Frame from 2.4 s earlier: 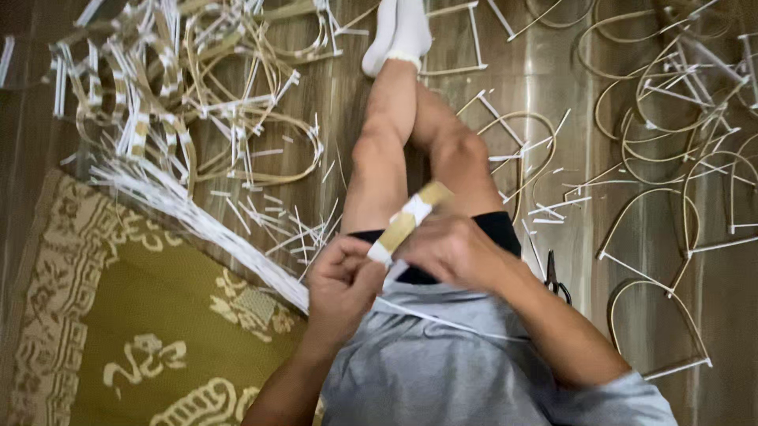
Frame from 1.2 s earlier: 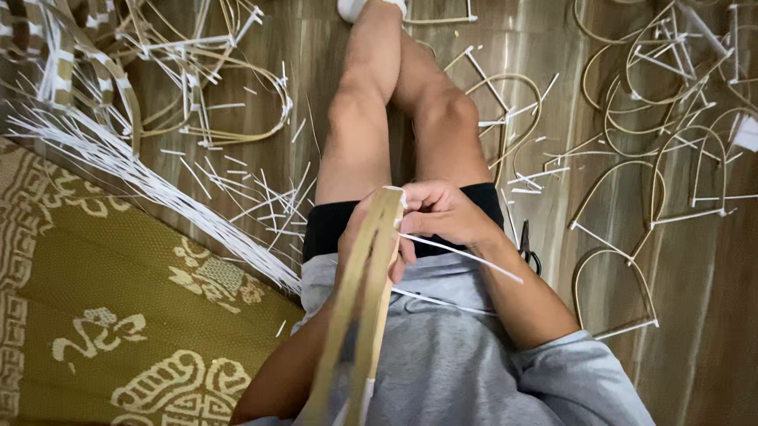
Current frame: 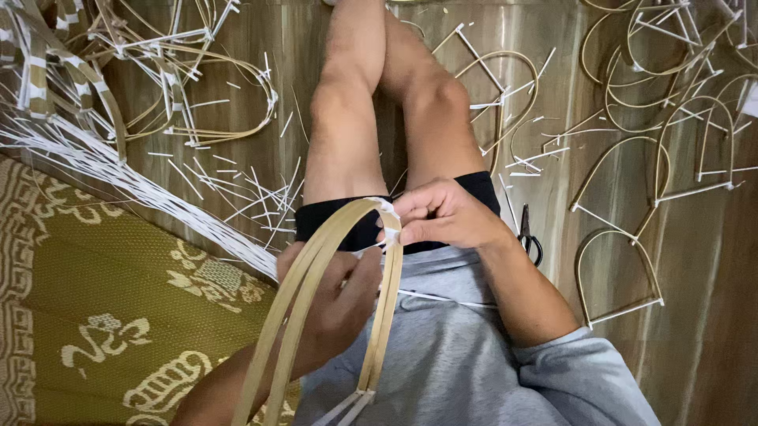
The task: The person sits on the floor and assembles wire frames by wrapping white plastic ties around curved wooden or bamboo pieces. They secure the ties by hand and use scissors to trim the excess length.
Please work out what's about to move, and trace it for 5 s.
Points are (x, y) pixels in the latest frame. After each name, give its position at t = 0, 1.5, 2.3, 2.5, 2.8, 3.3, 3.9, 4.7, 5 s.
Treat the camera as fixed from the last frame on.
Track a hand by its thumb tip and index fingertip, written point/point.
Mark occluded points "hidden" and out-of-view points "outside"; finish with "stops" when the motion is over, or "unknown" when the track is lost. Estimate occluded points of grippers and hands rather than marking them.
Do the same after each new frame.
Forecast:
curved bamboo frame with white bindings: (338, 266) (329, 275) (338, 277) (336, 282) (331, 275) (323, 279) (293, 290) (117, 135) (116, 124)
white plastic tie: (377, 245) (384, 237) (378, 238) (379, 248) (375, 226) (360, 237) (330, 247) hidden hidden
left hand: (371, 286)/(375, 261) (385, 256)/(381, 245) (369, 221)/(365, 212) (366, 218)/(362, 209) (332, 214)/(327, 204) (331, 239)/(326, 224) (290, 253)/(300, 238) (93, 228)/(112, 229) (136, 229)/(163, 230)
right hand: (404, 237)/(383, 224) (397, 242)/(382, 230) (386, 241)/(361, 194) (385, 243)/(359, 202) (391, 238)/(366, 201) (376, 241)/(345, 210) (343, 244)/(314, 210) (511, 236)/(535, 228) (506, 243)/(526, 237)

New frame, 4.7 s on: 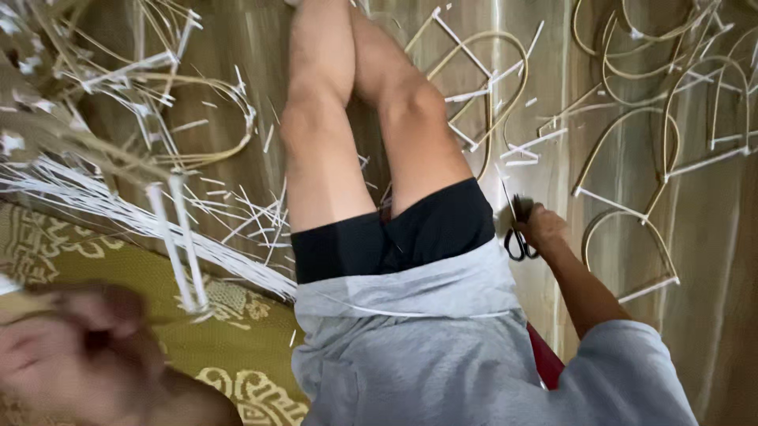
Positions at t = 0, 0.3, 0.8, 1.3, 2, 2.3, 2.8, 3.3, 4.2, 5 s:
curved bamboo frame with white bindings: (77, 201) (69, 195) (130, 193) (165, 173) (188, 174) (164, 195) (244, 170) (296, 184) (312, 218) (316, 263)
black scissors: (519, 233) (516, 233) (516, 223) (522, 206) (423, 200) (391, 168) (352, 232) (338, 234) (434, 222) (507, 172)
white plastic tie: hidden hidden (59, 101) (124, 134) (179, 158) (147, 184) (271, 166) (320, 209) (257, 114) (257, 114)
left hand: (63, 297)/(83, 295) (104, 295)/(132, 292) (106, 294)/(114, 271) (146, 294)/(168, 277) (178, 273)/(187, 257) (164, 281)/(165, 267) (216, 251)/(231, 240) (257, 234)/(282, 237) (225, 224)/(212, 187) (246, 351)/(266, 341)
right hand: (511, 228)/(535, 217) (507, 236)/(527, 228) (508, 235)/(533, 231) (499, 202)/(509, 199) (414, 206)/(420, 195) (393, 173)/(395, 156) (368, 243)/(366, 215) (351, 244)/(352, 206) (375, 260)/(413, 233) (498, 180)/(511, 181)

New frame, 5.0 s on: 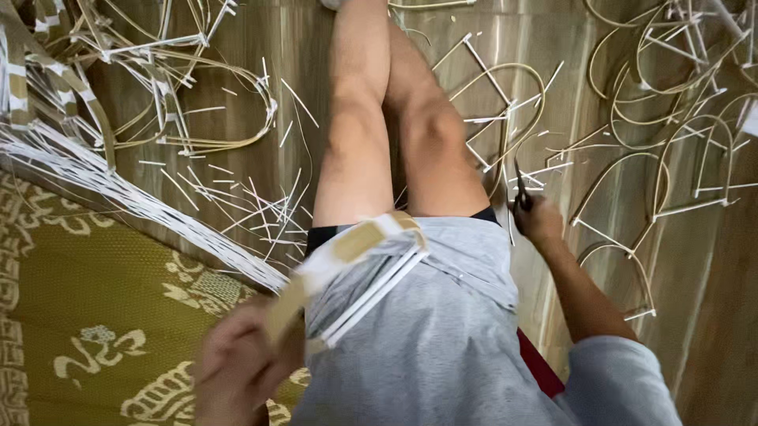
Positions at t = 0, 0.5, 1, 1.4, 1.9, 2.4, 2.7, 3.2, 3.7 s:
curved bamboo frame with white bindings: (338, 266) (249, 235) (237, 234) (294, 189) (304, 188) (324, 191) (341, 195) (354, 205) (366, 189)
black scissors: (521, 195) (521, 226) stops
white plastic tie: (430, 341) (430, 341) (397, 206) (300, 336) (304, 343) (323, 387) (341, 418) outside outside
left hand: (260, 349)/(280, 340) (178, 340)/(205, 335) (202, 341)/(209, 329) (284, 260)/(291, 265) (289, 254)/(295, 267) (305, 262)/(313, 270) (314, 267)/(319, 280) (303, 280)/(318, 293) (311, 257)/(325, 262)
right hand: (510, 201)/(523, 204) (511, 197)/(519, 194) (393, 208)/(393, 204) (356, 271)/(339, 249) (341, 272)/(327, 243) (339, 287)/(342, 282) (348, 299)/(364, 295) (382, 276)/(371, 270) (403, 262)/(394, 258)

